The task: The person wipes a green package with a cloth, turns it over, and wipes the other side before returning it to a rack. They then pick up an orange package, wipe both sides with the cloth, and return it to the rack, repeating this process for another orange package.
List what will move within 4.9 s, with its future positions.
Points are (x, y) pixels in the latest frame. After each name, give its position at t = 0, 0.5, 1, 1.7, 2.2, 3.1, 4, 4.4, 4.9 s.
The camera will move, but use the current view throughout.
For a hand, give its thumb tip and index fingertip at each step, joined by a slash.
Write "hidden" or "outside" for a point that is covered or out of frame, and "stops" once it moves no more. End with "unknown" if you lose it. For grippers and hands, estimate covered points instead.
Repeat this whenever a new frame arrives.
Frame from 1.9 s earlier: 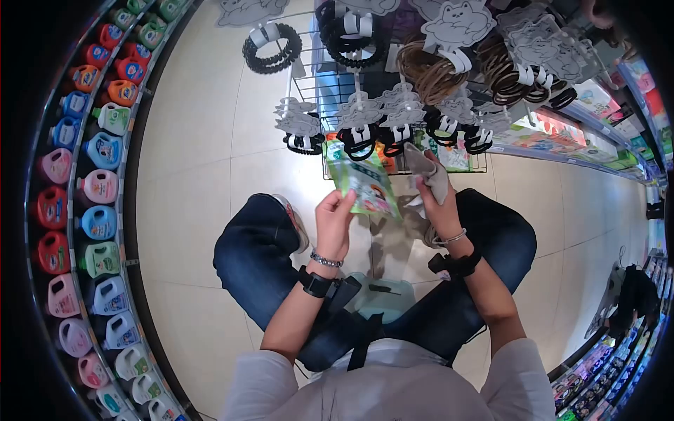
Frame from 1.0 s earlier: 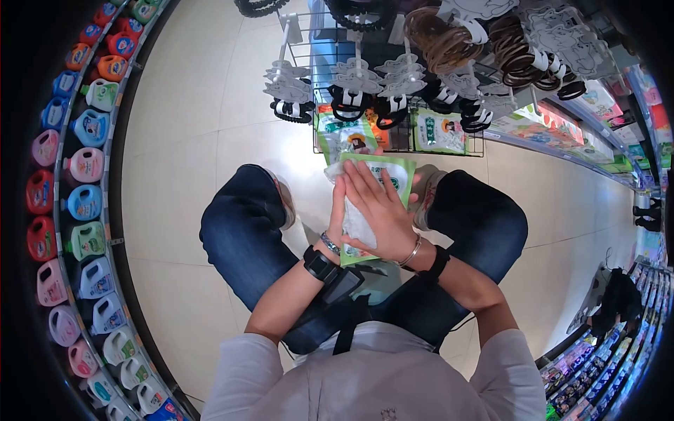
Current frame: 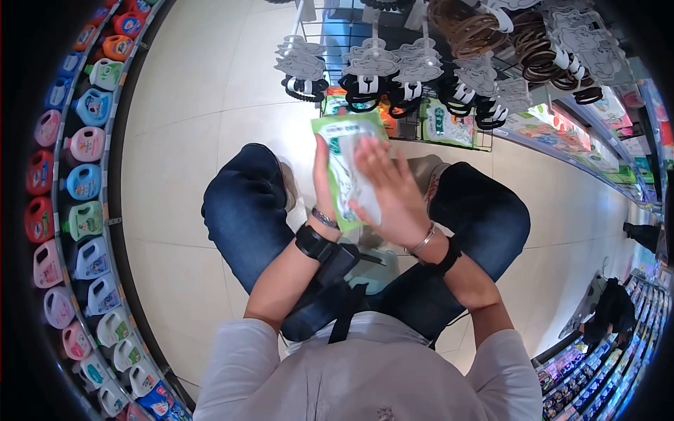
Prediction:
grey cloth: (363, 189) (367, 191) (424, 163) (406, 183) (378, 180) (406, 170) (383, 180) (349, 194) (363, 176)
green and white package: (348, 168) (354, 170) (348, 148) (372, 223) (361, 192) (372, 165) (379, 161) (384, 163) (364, 151)
left hand: (315, 137)/(353, 117) (319, 140)/(357, 124) (315, 131)/(347, 124) (379, 156)/(393, 154) (357, 163)/(383, 160) (341, 148)/(381, 145) (339, 149)/(385, 146) (346, 157)/(379, 149) (320, 145)/(367, 133)
right hand: (354, 200)/(361, 149) (356, 202)/(359, 152) (477, 145)/(440, 124) (464, 146)/(404, 134) (430, 151)/(397, 149) (433, 159)/(430, 149) (390, 182)/(393, 157) (348, 207)/(354, 159) (363, 187)/(371, 144)

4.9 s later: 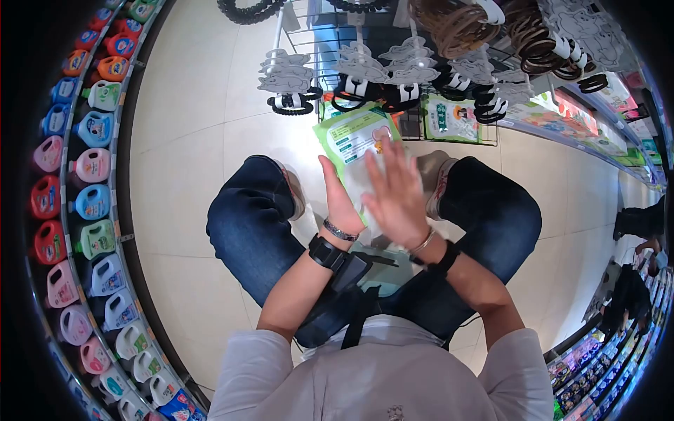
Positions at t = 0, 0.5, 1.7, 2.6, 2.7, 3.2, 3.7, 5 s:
grey cloth: (363, 184) (403, 148) (489, 163) (458, 187) (440, 202) (417, 204) (405, 195) (415, 161)
green and white package: (363, 158) (381, 181) (450, 122) stops
green and white package: (332, 122) (332, 122) (332, 122) (364, 142) (389, 162) (384, 199) (389, 202) (385, 192)
left hand: (318, 156)/(365, 138) (369, 172)/(390, 167) (349, 167)/(350, 156) (368, 163)/(369, 157) (378, 182)/(382, 173) (336, 175)/(392, 175) (346, 187)/(389, 187) (352, 170)/(375, 164)
right hand: (365, 195)/(369, 151) (405, 162)/(405, 136) (484, 131)/(480, 135) (439, 155)/(442, 154) (425, 169)/(422, 164) (394, 215)/(387, 209) (378, 214)/(378, 182) (387, 203)/(385, 162)

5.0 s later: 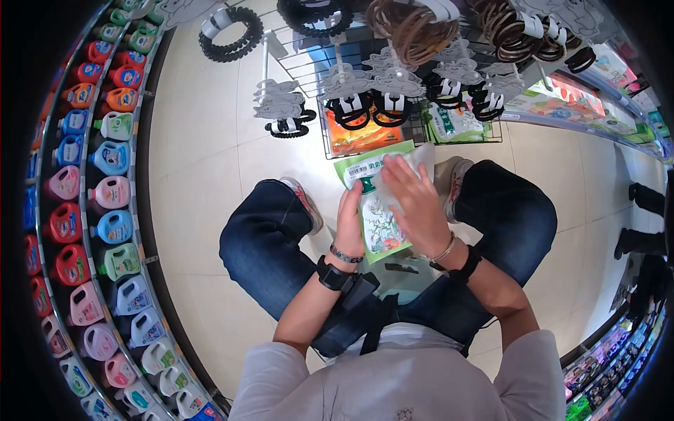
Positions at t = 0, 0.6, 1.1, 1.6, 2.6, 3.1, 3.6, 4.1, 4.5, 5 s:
grey cloth: (413, 168) (412, 147) (397, 154) (429, 157) (371, 199) (368, 199) (384, 176) (380, 180) (393, 160) (435, 201)
green and white package: (381, 202) (391, 194) (385, 184) (375, 175) (356, 188) (361, 191) (371, 197) (374, 203) (390, 213) (356, 191)
left hand: (354, 183)/(377, 175) (362, 174)/(378, 164) (342, 174)/(370, 157) (322, 170)/(349, 152) (320, 173)/(375, 154) (327, 178)/(376, 161) (327, 183)/(372, 160) (338, 184)/(378, 168) (354, 186)/(391, 175) (314, 170)/(330, 146)
right hand: (390, 212)/(383, 173) (411, 177)/(407, 145) (384, 181)/(385, 144) (443, 158)/(425, 152) (358, 249)/(341, 218) (355, 249)/(342, 214) (364, 225)/(352, 189) (365, 228)/(355, 188) (378, 205)/(371, 168) (419, 213)/(416, 185)

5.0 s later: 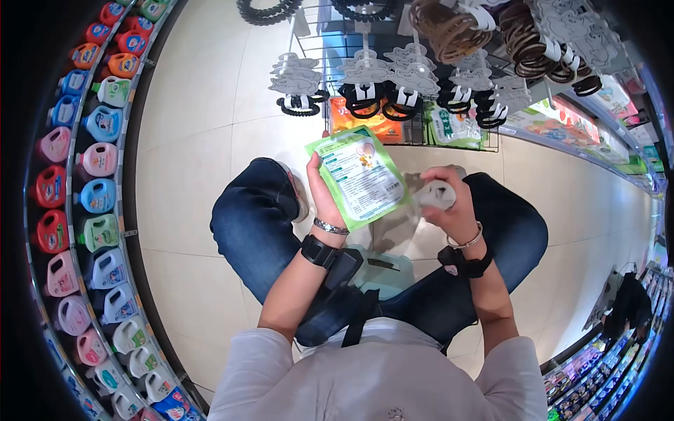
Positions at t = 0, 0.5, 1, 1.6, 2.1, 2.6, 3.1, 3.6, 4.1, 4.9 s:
grey cloth: (435, 196) (440, 194) (489, 151) (472, 137) (454, 141) (435, 147) (426, 153) (463, 215) (522, 365) (385, 174)
green and white package: (359, 177) (405, 164) (455, 123) (451, 125) (452, 130) (460, 128) stops
orange package: (365, 122) (365, 122) (365, 122) (365, 122) (365, 122) (365, 122) (369, 123) (394, 176) (387, 166) (391, 160)
left hand: (317, 153)/(335, 131) (343, 166)/(353, 148) (354, 171)/(352, 153) (353, 173)/(354, 152) (350, 172)/(353, 152) (346, 172)/(351, 157) (337, 174)/(347, 166) (370, 187)/(375, 174) (353, 178)/(354, 160) (344, 169)/(369, 155)
right hand: (419, 206)/(418, 179) (437, 183)/(435, 169) (486, 125)/(489, 127) (455, 114)/(457, 102) (457, 133)/(463, 97) (424, 117)/(428, 120) (409, 124)/(413, 133) (445, 204)/(452, 203) outside (344, 217)/(362, 165)

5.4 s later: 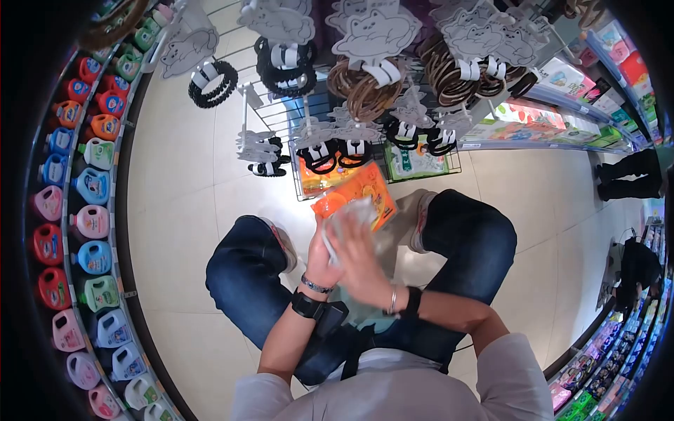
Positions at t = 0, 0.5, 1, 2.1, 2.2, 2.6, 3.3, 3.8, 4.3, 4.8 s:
grey cloth: (378, 199) (406, 177) (338, 254) (358, 201) (349, 216) (341, 210) (362, 276) (418, 223) (442, 169) (442, 175)
orange package: (355, 202) (360, 211) (349, 208) (337, 228) (326, 220) (350, 230) (338, 219) (378, 200) (418, 149) (417, 154)
left hand: (317, 222)/(343, 210) (303, 213)/(331, 198) (306, 221)/(346, 203) (301, 213)/(334, 197) (293, 213)/(330, 193) (312, 216)/(347, 198) (300, 209)/(341, 190) (337, 209)/(341, 194) (362, 219)/(358, 195) (427, 402)/(451, 354)

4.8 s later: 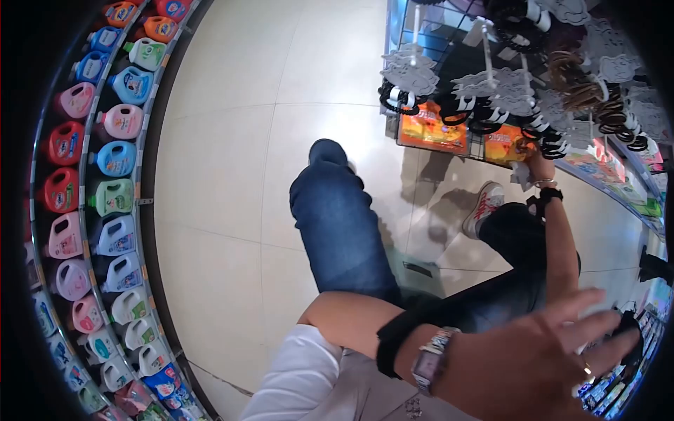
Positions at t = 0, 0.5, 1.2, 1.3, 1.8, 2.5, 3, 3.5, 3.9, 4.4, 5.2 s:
grey cloth: (520, 174) (519, 172) (512, 174) (510, 173) (458, 158) (461, 158) (464, 161) (470, 164) (466, 163) (489, 220) (526, 156)
orange package: (508, 144) (505, 139) (493, 139) (492, 140) (510, 142) stops
orange package: (433, 128) (433, 128) (433, 128) (433, 128) (433, 128) (433, 128) (433, 128) (433, 128) (436, 128) (453, 178) (458, 191)
right hand: (532, 155)/(532, 142) (529, 151)/(529, 138) (514, 148)/(516, 136) (511, 149)/(515, 140) (462, 134)/(464, 128) (463, 138)/(467, 137) (471, 134)/(475, 138) (453, 140)/(471, 143) (464, 135)/(473, 131) (488, 179)/(484, 177) (527, 199)/(534, 162)

